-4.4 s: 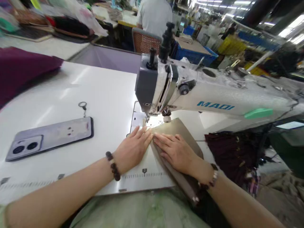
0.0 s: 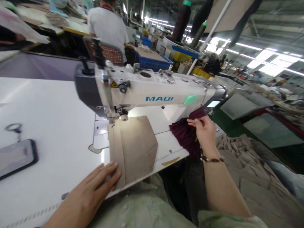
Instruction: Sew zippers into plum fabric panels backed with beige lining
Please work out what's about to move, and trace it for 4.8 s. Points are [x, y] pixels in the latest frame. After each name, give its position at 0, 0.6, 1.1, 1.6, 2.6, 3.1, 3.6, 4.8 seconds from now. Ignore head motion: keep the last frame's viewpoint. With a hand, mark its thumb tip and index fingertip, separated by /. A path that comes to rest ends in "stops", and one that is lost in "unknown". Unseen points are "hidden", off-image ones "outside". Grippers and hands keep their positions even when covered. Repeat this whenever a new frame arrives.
beige lining piece: [133, 149] [114, 153] [106, 154] [106, 159] [120, 158] [122, 152] [123, 149] [113, 153]
plum zipper with brass pull: [197, 120] [112, 154] [111, 155] [112, 163] [118, 169] [119, 162] [120, 157] [114, 159]
left hand: [111, 190]/[121, 175] [110, 187]/[110, 193] [110, 187]/[111, 193] [106, 198]/[115, 201] [110, 147]/[115, 140] [113, 144]/[116, 135] [114, 142]/[115, 132] [115, 192]/[123, 189]
right hand: [195, 120]/[191, 117] [123, 161]/[115, 165] [114, 145]/[112, 144] [119, 145]/[115, 137] [120, 152]/[111, 142] [122, 146]/[114, 137] [121, 143]/[114, 133] [119, 143]/[114, 133]

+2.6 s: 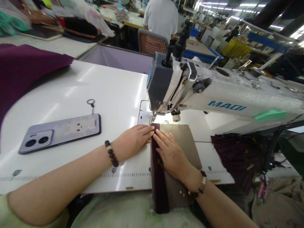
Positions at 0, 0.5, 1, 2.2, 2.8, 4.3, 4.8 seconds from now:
beige lining piece: [177, 165] [175, 156] [175, 153] [176, 160] [176, 157] [178, 152] [178, 152]
plum zipper with brass pull: [159, 166] [159, 158] [160, 153] [159, 156] [159, 155] [157, 154] [157, 154]
plum fabric panel with slot: [24, 68] [24, 68] [24, 68] [24, 68] [24, 68] outside [100, 138]
left hand: [152, 139]/[155, 134] [154, 137]/[157, 129] [154, 135]/[156, 126] [160, 192]/[162, 188] [157, 192]/[159, 191] [49, 73]/[56, 87] [136, 180]/[143, 154]
right hand: [160, 148]/[153, 135] [161, 142]/[154, 130] [160, 138]/[155, 127] [159, 138]/[155, 126] [159, 138]/[155, 126] [158, 140]/[153, 127] [158, 137]/[153, 126]

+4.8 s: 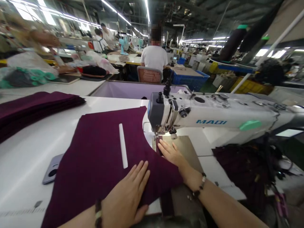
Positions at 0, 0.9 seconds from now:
left hand: [145, 203]/[150, 173] [147, 173]/[155, 159]

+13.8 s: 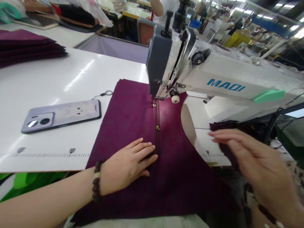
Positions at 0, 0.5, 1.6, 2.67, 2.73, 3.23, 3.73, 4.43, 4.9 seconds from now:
beige lining piece: [188, 128] [188, 126] [186, 123] [183, 111] [183, 110] [181, 105] stops
plum zipper with brass pull: [158, 130] [158, 128] [156, 127] [157, 114] [157, 113] [156, 108] stops
plum fabric panel with slot: [150, 155] [147, 151] [144, 148] [142, 133] [142, 132] [138, 121] [140, 114] stops
left hand: [152, 171]/[158, 158] [154, 171]/[159, 157] [149, 167]/[156, 156] [151, 143]/[156, 136] [151, 141]/[156, 134] [150, 127]/[156, 122] [148, 119]/[154, 120] [152, 132]/[156, 119] [152, 134]/[157, 118]
right hand: [219, 143]/[206, 138] [165, 141]/[158, 130] [161, 140]/[156, 128] [160, 123]/[157, 112] [160, 121]/[157, 111] [158, 111]/[156, 105] [159, 106]/[157, 108] [158, 108]/[155, 109] [158, 109]/[154, 107]

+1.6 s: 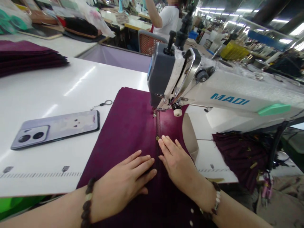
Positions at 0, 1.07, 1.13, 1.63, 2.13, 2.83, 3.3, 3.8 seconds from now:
beige lining piece: [190, 136] [186, 123] [186, 122] [183, 116] stops
plum zipper with brass pull: [158, 139] [158, 125] [158, 124] [157, 119] stops
plum fabric panel with slot: [145, 163] [142, 147] [142, 146] [139, 133] [141, 125] stops
left hand: [150, 188]/[157, 173] [152, 159]/[158, 150] [152, 156]/[158, 147] [151, 140]/[157, 134] [149, 131]/[155, 132] [153, 146]/[157, 131] stops
right hand: [163, 155]/[158, 141] [162, 135]/[158, 123] [161, 133]/[158, 121] [160, 122]/[157, 115] [160, 116]/[158, 118] [159, 119]/[156, 119] stops

